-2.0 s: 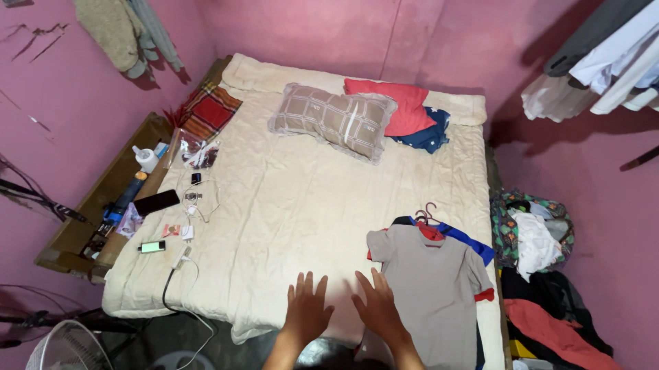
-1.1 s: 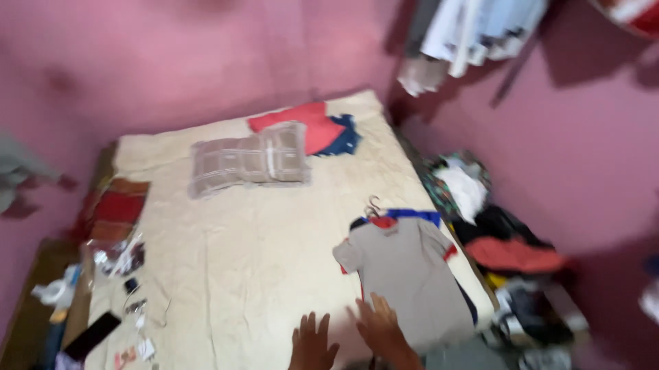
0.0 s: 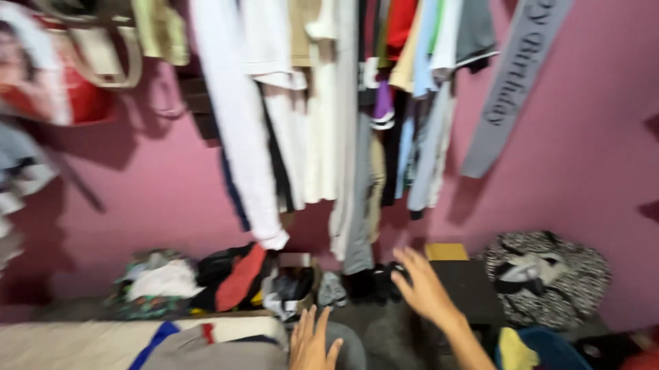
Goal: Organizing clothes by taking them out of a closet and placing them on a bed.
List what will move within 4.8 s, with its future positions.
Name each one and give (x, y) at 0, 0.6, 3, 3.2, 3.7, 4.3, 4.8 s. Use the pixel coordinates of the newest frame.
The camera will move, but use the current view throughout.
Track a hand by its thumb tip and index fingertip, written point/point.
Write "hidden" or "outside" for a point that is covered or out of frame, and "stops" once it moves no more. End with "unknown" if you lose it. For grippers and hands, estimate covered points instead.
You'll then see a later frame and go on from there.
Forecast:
white T-shirt with navy sleeves on a hanger: (442, 159) (442, 159) (506, 91) (528, 136) (532, 224) (364, 308) (316, 343)
left hand: (338, 342)/(325, 304) (431, 146)/(430, 106) unknown
right hand: (394, 277)/(397, 252) (460, 105)/(468, 82) outside (607, 46)/(599, 39) (655, 135)/(631, 130) (411, 199)/(401, 196) (324, 259)/(318, 260)

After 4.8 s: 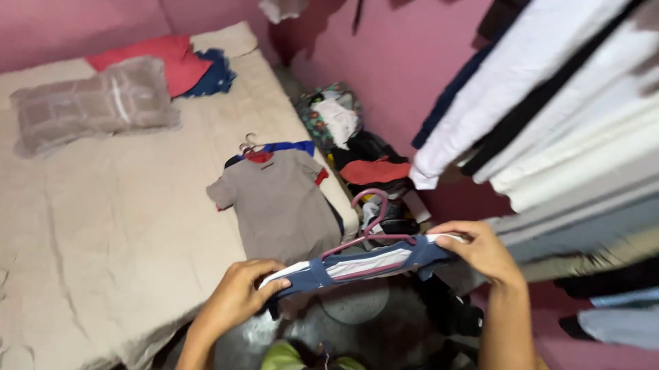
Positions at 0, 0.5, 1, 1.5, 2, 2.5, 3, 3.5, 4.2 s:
white T-shirt with navy sleeves on a hanger: (355, 272) (302, 238) (275, 201) (276, 207) stops
left hand: (288, 282)/(286, 273) (238, 201)/(241, 193) (216, 155)/(209, 144) (261, 199)/(257, 186) (340, 223)/(337, 201) (460, 259)/(483, 219) outside unknown
right hand: (437, 239)/(432, 233) (344, 166)/(342, 166) (283, 140)/(284, 141) (307, 202)/(308, 200) (364, 224)/(361, 219) (486, 272)/(492, 257) outside unknown

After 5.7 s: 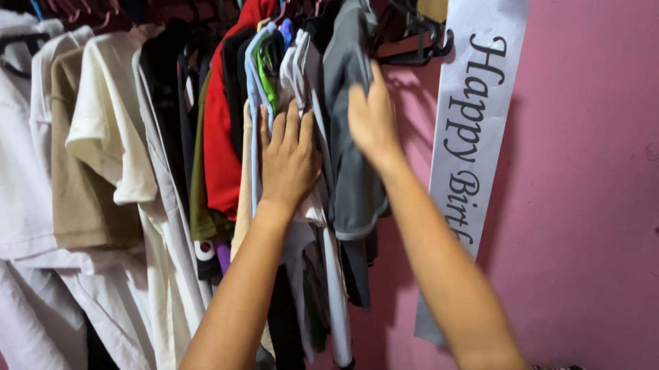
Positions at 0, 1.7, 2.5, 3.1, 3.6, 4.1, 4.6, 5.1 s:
dark gray polo shirt on a hanger: (352, 154) outside outside outside outside outside stops
left hand: (311, 145)/(307, 109) outside outside outside outside outside outside outside

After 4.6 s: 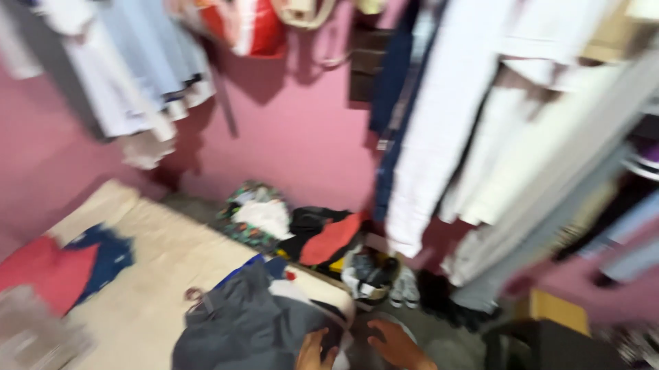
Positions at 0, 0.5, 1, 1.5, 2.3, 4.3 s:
light gray jacket with black collar on a hanger: (630, 262) (630, 262) (630, 262) outside outside outside
left hand: (337, 346)/(326, 323) (470, 321)/(469, 289) outside outside outside (546, 368)/(535, 352)
right hand: (369, 338)/(369, 322) (538, 304)/(539, 293) outside outside outside unknown

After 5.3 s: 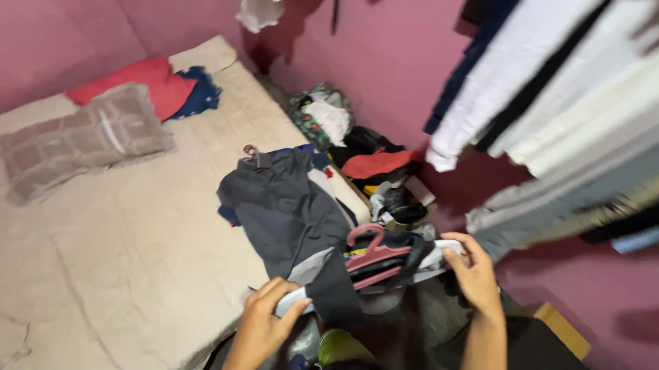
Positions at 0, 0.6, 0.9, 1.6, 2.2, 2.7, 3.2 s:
light gray jacket with black collar on a hanger: (360, 277) (317, 216) (286, 187) (304, 190) stops
left hand: (304, 298)/(296, 289) (260, 182)/(254, 176) (240, 154)/(227, 144) (280, 189)/(273, 183) (356, 179)/(357, 156) (453, 221)/(468, 190) outside
right hand: (443, 250)/(442, 237) (350, 149)/(350, 146) (293, 122)/(300, 117) (311, 199)/(311, 195) (392, 194)/(400, 178) (578, 236)/(592, 217) outside

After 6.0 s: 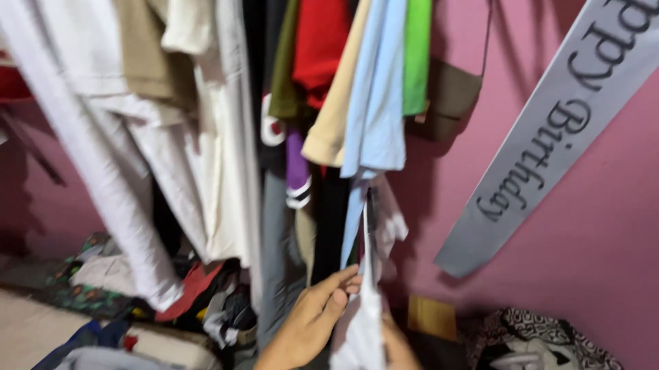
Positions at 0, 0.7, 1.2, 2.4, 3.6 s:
white palm-print T-shirt on a hanger: (366, 308) outside outside outside outside
left hand: (347, 295)/(353, 272) outside outside outside outside

